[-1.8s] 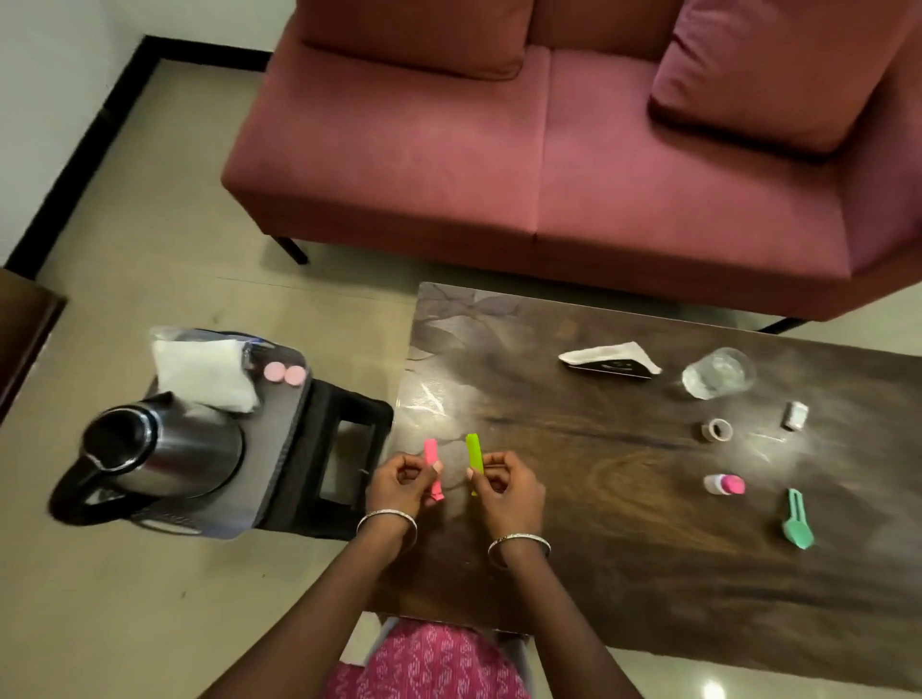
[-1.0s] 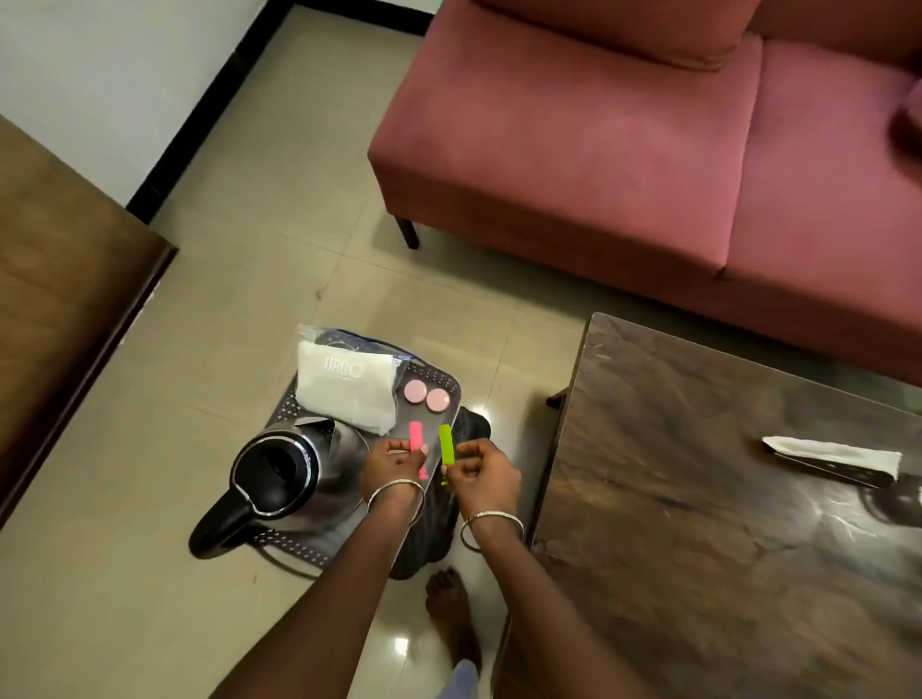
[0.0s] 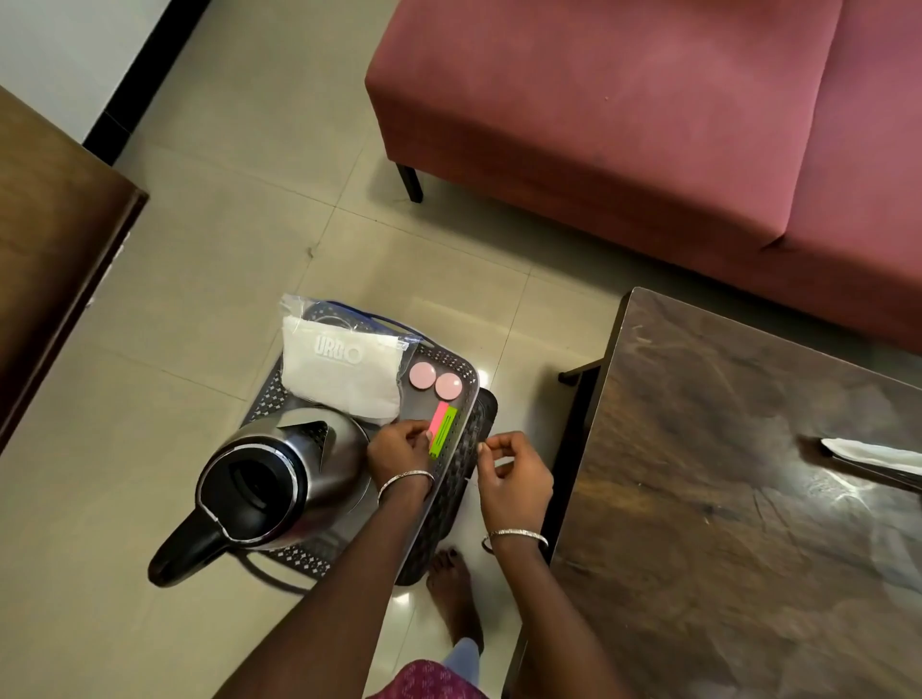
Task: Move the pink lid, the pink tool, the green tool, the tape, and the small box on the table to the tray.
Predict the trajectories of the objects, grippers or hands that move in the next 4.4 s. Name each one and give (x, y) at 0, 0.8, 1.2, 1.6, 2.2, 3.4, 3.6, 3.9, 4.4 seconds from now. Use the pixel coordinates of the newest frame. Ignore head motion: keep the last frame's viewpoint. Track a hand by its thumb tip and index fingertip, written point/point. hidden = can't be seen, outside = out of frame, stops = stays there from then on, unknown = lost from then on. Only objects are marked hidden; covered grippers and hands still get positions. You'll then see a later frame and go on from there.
small white bottle with pink lid: outside outside outside outside outside outside outside (834, 674) (525, 562)
mint green measuring scoop: outside outside outside outside outside outside outside outside (641, 606)
left hand: (427, 437)/(430, 428) (514, 529)/(524, 519) (737, 635)/(739, 634) outside outside outside outside outside/(842, 675) (544, 587)/(524, 550)
right hand: (484, 446)/(487, 451) (576, 544)/(579, 547) (777, 657)/(789, 664) outside outside outside outside outside (626, 603)/(618, 611)

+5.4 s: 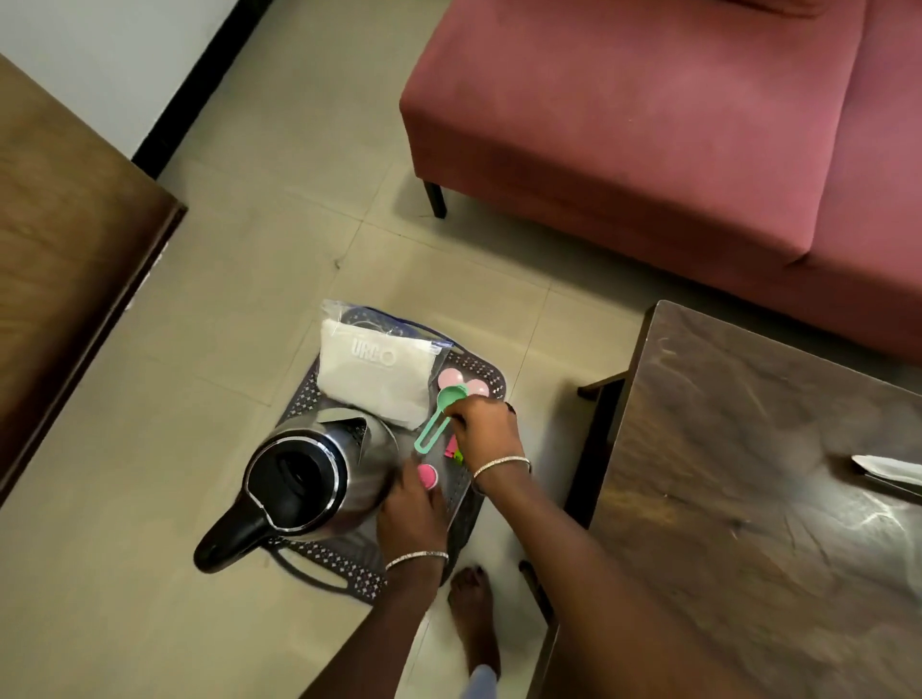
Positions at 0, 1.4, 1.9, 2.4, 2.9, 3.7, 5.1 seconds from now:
left hand: (437, 492)/(420, 472) (443, 515)/(436, 488) (682, 607)/(689, 590) outside outside outside outside
right hand: (461, 419)/(448, 412) (548, 512)/(538, 503) (749, 630)/(737, 612) outside outside outside outside

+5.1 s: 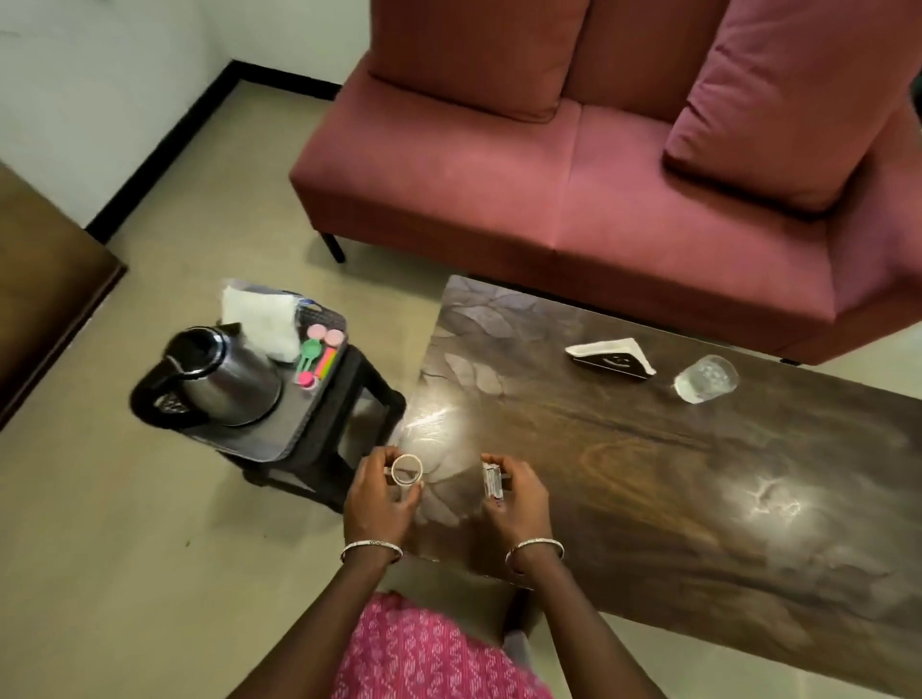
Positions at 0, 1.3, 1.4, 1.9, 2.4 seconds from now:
small roll of tape: (406, 470) (283, 400) (291, 398) (293, 389) (282, 381)
small white box: (493, 480) (297, 388) (302, 389) (299, 397) (291, 400)
left hand: (421, 485)/(403, 461) (286, 407)/(276, 393) (293, 415)/(284, 400) (284, 419)/(284, 386) (286, 409)/(288, 415)
right hand: (493, 506)/(480, 463) (287, 401)/(302, 379) (291, 401)/(309, 379) (286, 409)/(303, 386) (279, 410)/(295, 387)

